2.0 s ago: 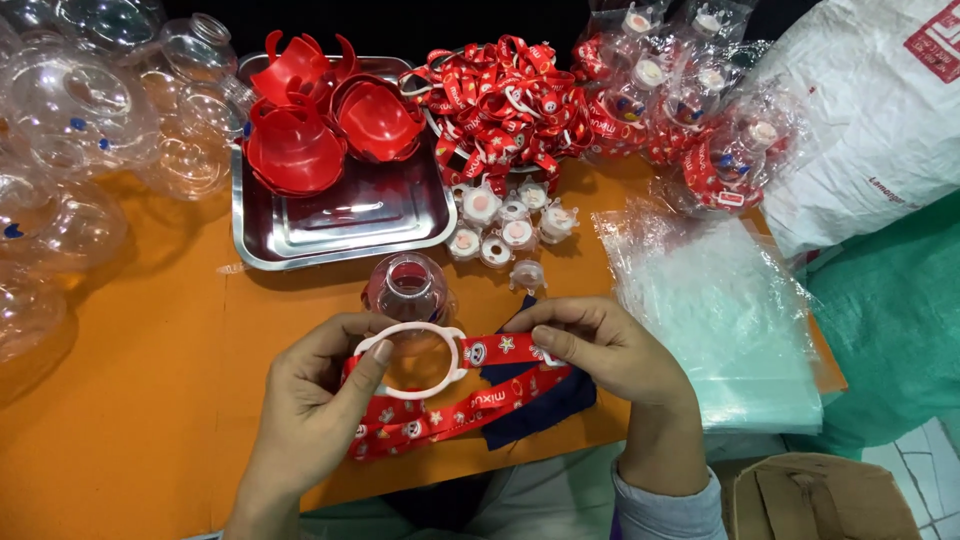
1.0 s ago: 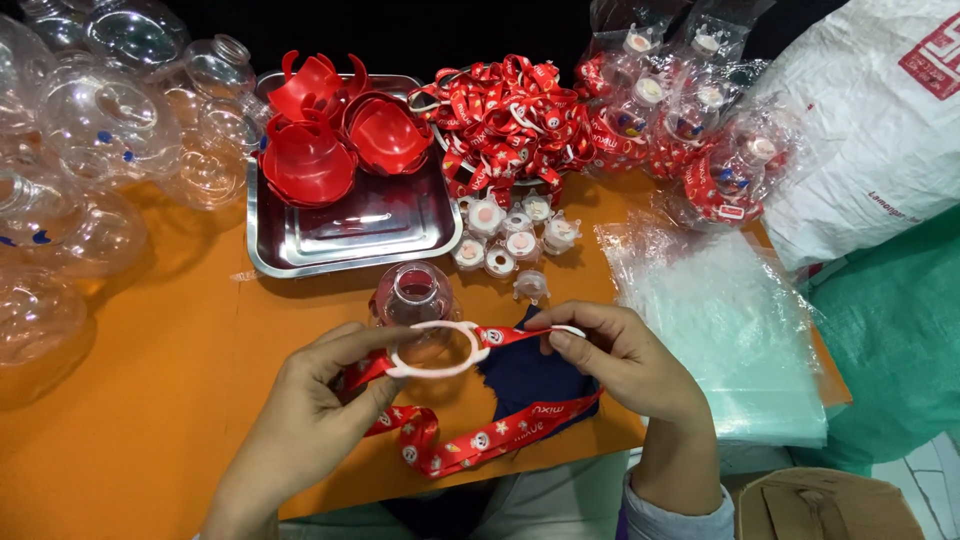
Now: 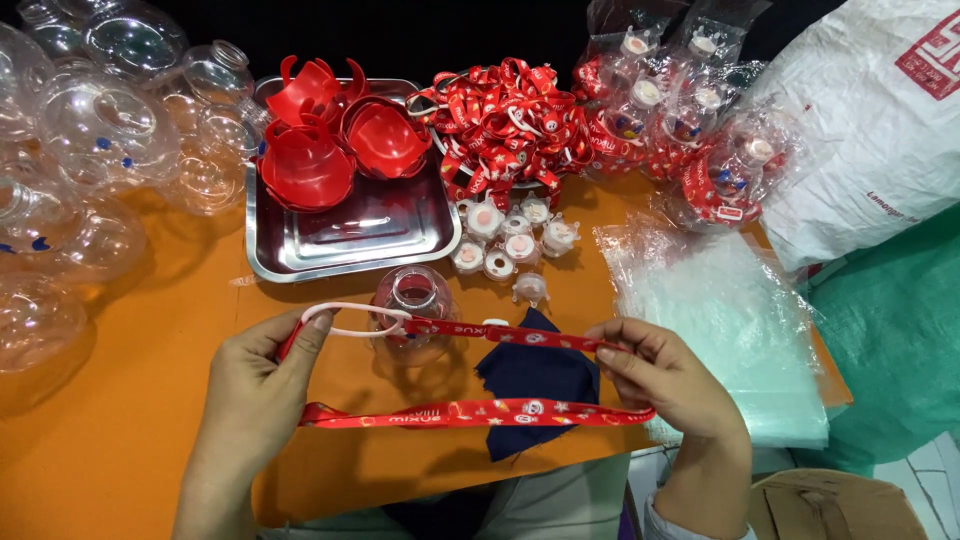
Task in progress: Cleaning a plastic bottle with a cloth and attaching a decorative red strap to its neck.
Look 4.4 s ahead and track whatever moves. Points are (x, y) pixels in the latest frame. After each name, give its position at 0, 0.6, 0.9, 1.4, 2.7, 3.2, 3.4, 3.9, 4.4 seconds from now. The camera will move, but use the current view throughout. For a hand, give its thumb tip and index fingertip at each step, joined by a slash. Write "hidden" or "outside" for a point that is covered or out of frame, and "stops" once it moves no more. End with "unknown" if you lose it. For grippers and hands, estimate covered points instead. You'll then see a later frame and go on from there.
red printed strap with white ring: (426, 327) (448, 338) (497, 353) (492, 358) (452, 315) (440, 300) (435, 277) (448, 308) (457, 320)
clear plastic bottle with red base: (414, 307) (414, 307) (414, 307) (414, 307) (414, 307) (414, 318) (416, 321) (419, 322) (421, 332)
left hand: (325, 317)/(343, 338) (372, 334)/(356, 384) (439, 361)/(460, 372) (406, 339)/(427, 368) (394, 315)/(395, 315) (389, 301)/(393, 302) (376, 290)/(377, 324) (371, 307)/(375, 328) (379, 310)/(384, 318)
right hand: (601, 350)/(580, 342) (578, 375)/(569, 391) (509, 364)/(500, 319) (513, 356)/(506, 361) (447, 299)/(447, 318) (435, 280)/(426, 285) (432, 271)/(437, 292) (442, 288)/(443, 306) (449, 296)/(451, 323)

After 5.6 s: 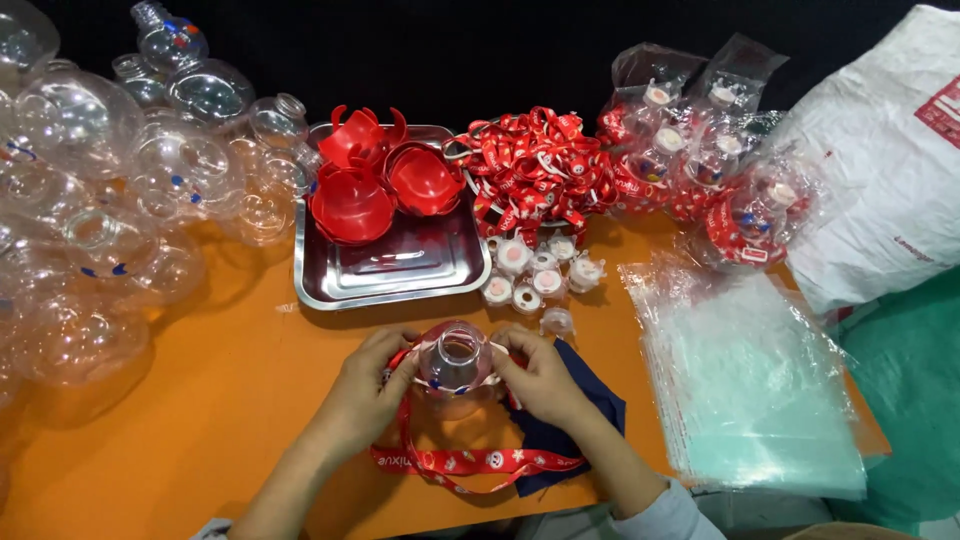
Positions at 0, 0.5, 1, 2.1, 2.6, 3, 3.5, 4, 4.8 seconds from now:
red printed strap with white ring: (489, 381) (498, 362) (498, 366) (501, 362) (498, 368) (495, 360) (499, 358) (498, 357) (501, 342)
left hand: (416, 352)/(422, 349) (412, 341)/(425, 343) (391, 347)/(391, 372) (316, 393)/(345, 370) (331, 395)/(354, 382) (324, 385)/(349, 384) (306, 385)/(329, 373) (301, 390)/(315, 355) (288, 378)/(303, 359)
right hand: (488, 346)/(489, 364) (498, 335)/(495, 355) (506, 360)/(518, 372) (579, 380)/(569, 362) (494, 400)/(513, 393) (496, 380)/(509, 382) (590, 356)/(593, 336) (588, 353)/(595, 339) (598, 332)/(604, 321)

